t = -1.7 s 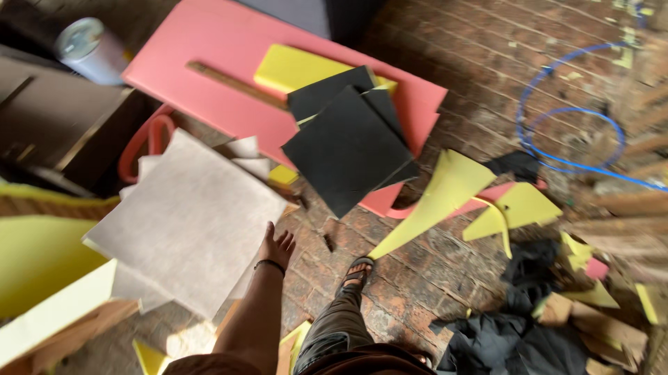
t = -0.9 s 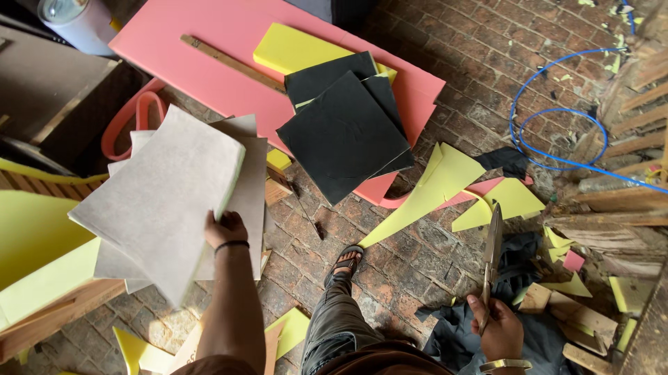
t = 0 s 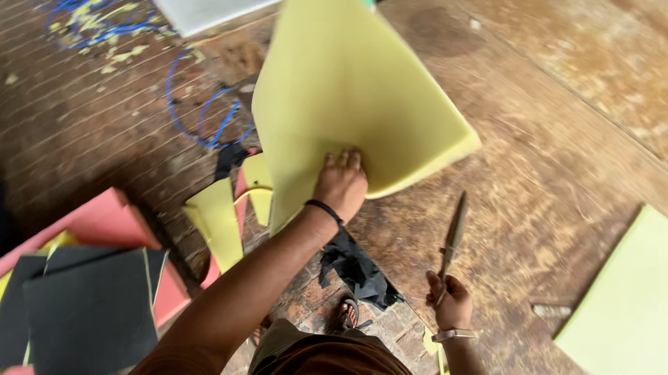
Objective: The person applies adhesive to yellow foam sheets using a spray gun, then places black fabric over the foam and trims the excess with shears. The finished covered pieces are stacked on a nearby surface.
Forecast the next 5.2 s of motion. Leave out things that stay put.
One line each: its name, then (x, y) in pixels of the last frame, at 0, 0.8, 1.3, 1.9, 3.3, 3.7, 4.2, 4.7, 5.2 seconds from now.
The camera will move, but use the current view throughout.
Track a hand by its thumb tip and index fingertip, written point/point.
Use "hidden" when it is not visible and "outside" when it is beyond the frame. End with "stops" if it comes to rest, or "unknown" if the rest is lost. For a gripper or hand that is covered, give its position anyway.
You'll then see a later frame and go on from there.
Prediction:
yellow foam square with grey backing: (350, 104) (446, 184) (449, 180) (431, 167) stops
large metal shears: (450, 250) (517, 312) (532, 297) stops
metal spray gun: hidden (358, 13) (358, 13) (358, 13) (487, 115) (445, 111) (506, 102) (578, 173) (498, 259)
blue air hose: (214, 141) (214, 141) (214, 141) (214, 141) (269, 81) (258, 85) (274, 76) (301, 93) (307, 128)
left hand: (352, 184)/(352, 165) (397, 198)/(400, 181) (379, 200)/(405, 179) (340, 80)/(336, 65) (334, 153)/(339, 153) (283, 145)/(283, 140) (308, 136)/(309, 137) (340, 159)/(340, 159) (330, 191)/(336, 189)
right hand: (432, 275)/(431, 283) (479, 321)/(498, 336) (451, 258)/(485, 264) (375, 176)/(398, 161) (444, 113)/(455, 120) (412, 113)/(416, 118) (463, 103)/(466, 110) (523, 178)/(530, 185) (449, 261)/(450, 267)

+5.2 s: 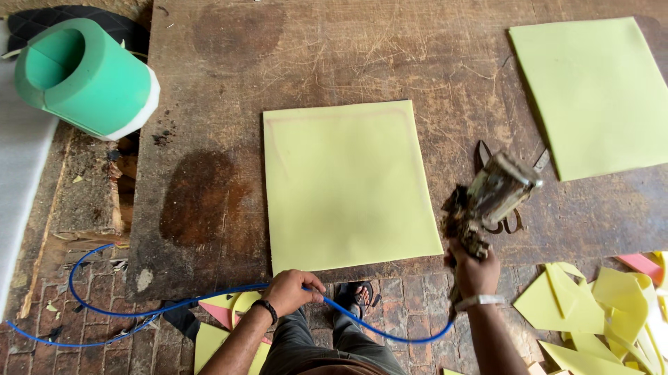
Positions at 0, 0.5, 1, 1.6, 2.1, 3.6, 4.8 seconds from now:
metal spray gun: (480, 206) (388, 225) (362, 163) (409, 162) (419, 211) (330, 147) (159, 154)
blue air hose: (240, 289) (206, 308) (182, 342) (190, 313) (204, 307) (151, 298) (109, 313)
left hand: (322, 300)/(322, 290) (302, 332)/(303, 314) (279, 328)/(273, 318) (292, 310)/(288, 301) (312, 326)/(312, 315) (205, 290)/(205, 285) (140, 204)/(130, 188)
right hand: (454, 239)/(456, 239) (385, 276)/(386, 272) (352, 217)/(358, 198) (395, 211)/(400, 195) (414, 254)/(415, 249) (304, 190)/(313, 176) (160, 198)/(171, 193)

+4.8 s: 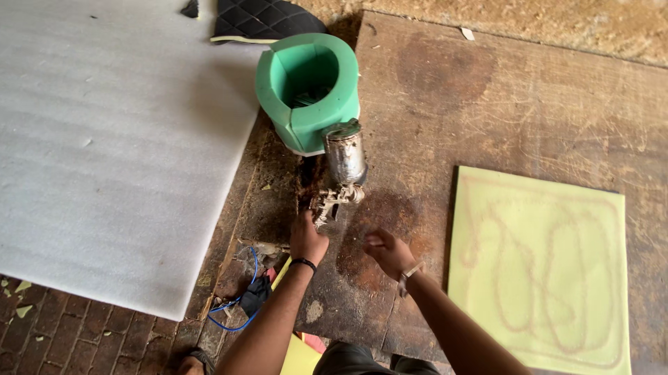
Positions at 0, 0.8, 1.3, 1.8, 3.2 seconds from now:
blue air hose: (232, 304) (250, 282) (250, 282) (250, 282) hidden
long black fabric scrap: hidden hidden (485, 354) (485, 354) (527, 357)
crumpled black fabric piece: hidden hidden outside outside (548, 259)
left hand: (318, 232)/(310, 211) (482, 340)/(496, 330) outside outside (510, 237)/(514, 224)
right hand: (363, 246)/(365, 237) outside outside outside outside

